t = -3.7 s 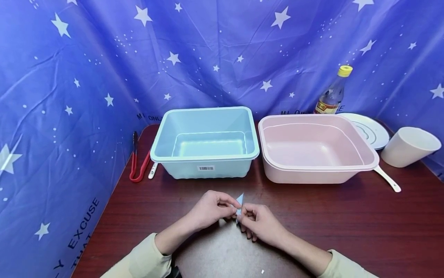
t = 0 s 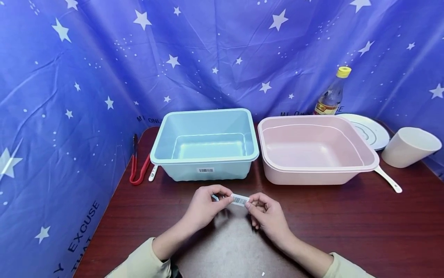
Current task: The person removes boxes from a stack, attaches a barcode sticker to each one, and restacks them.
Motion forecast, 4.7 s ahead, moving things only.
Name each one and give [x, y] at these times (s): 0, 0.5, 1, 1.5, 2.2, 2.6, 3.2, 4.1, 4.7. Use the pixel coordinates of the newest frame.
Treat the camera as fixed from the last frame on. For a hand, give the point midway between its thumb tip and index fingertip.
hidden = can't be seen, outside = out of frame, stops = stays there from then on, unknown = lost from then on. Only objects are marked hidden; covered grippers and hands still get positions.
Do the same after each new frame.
white barcode sticker: [240, 200] [247, 199] [264, 197] [280, 193] [302, 184] [308, 183] [311, 181] [308, 179] [306, 177]
left hand: [236, 200] [243, 199] [259, 194] [275, 197] [296, 192] [303, 192] [306, 193] [305, 190] [299, 189]
right hand: [249, 205] [258, 204] [276, 202] [292, 196] [311, 189] [316, 186] stops

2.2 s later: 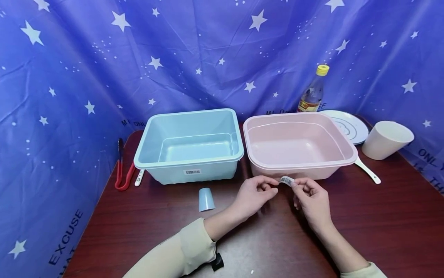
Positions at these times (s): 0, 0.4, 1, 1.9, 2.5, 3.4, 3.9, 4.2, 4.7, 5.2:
pink plastic basin: [299, 146] [299, 146] [299, 146] [299, 146] [299, 146] [299, 146] [299, 146] [300, 147] [307, 150] [309, 153]
white barcode sticker: [287, 181] [292, 179] [294, 178] [292, 176] [290, 174] [290, 173] [290, 173] [290, 174] [295, 178] [298, 181]
left hand: [281, 189] [288, 189] [291, 189] [290, 186] [284, 185] [289, 185] [276, 171] [276, 170] [276, 170] [268, 157]
right hand: [296, 185] [300, 182] [301, 181] [301, 180] [301, 181] [333, 171] [370, 155] [360, 153] [366, 164] [371, 152]

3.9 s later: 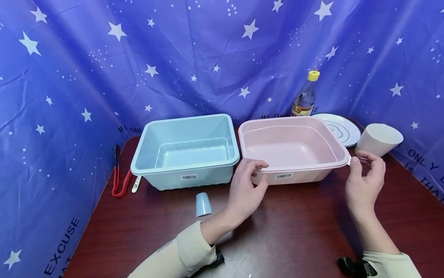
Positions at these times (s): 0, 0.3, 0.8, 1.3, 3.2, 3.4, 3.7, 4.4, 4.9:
pink plastic basin: [293, 150] [293, 150] [300, 153] [303, 156] [317, 130] [304, 125] [286, 116] [249, 112] [226, 112]
white barcode sticker: [284, 176] [284, 176] [289, 180] [292, 183] [295, 172] [282, 165] [265, 157] [232, 149] [212, 146]
left hand: [271, 173] [270, 173] [271, 173] [262, 160] [253, 143] [241, 135] [222, 126] [191, 121] [169, 118]
right hand: [361, 156] [351, 155] [357, 165] [362, 154] [381, 145] unknown

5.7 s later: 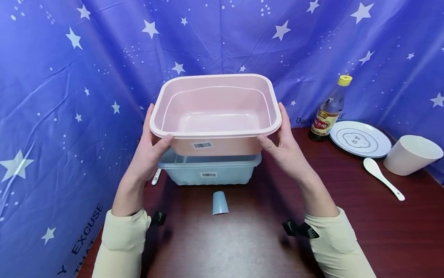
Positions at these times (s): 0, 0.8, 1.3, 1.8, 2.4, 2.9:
pink plastic basin: [216, 116] [209, 121] [209, 126] [209, 130] [209, 136] [209, 138]
white barcode sticker: [203, 145] [196, 148] [196, 152] [197, 158] hidden hidden
left hand: [164, 118] [161, 124] [164, 130] [167, 138] [170, 145] [172, 147]
right hand: [273, 117] [263, 123] [258, 129] [256, 134] [253, 142] [252, 145]

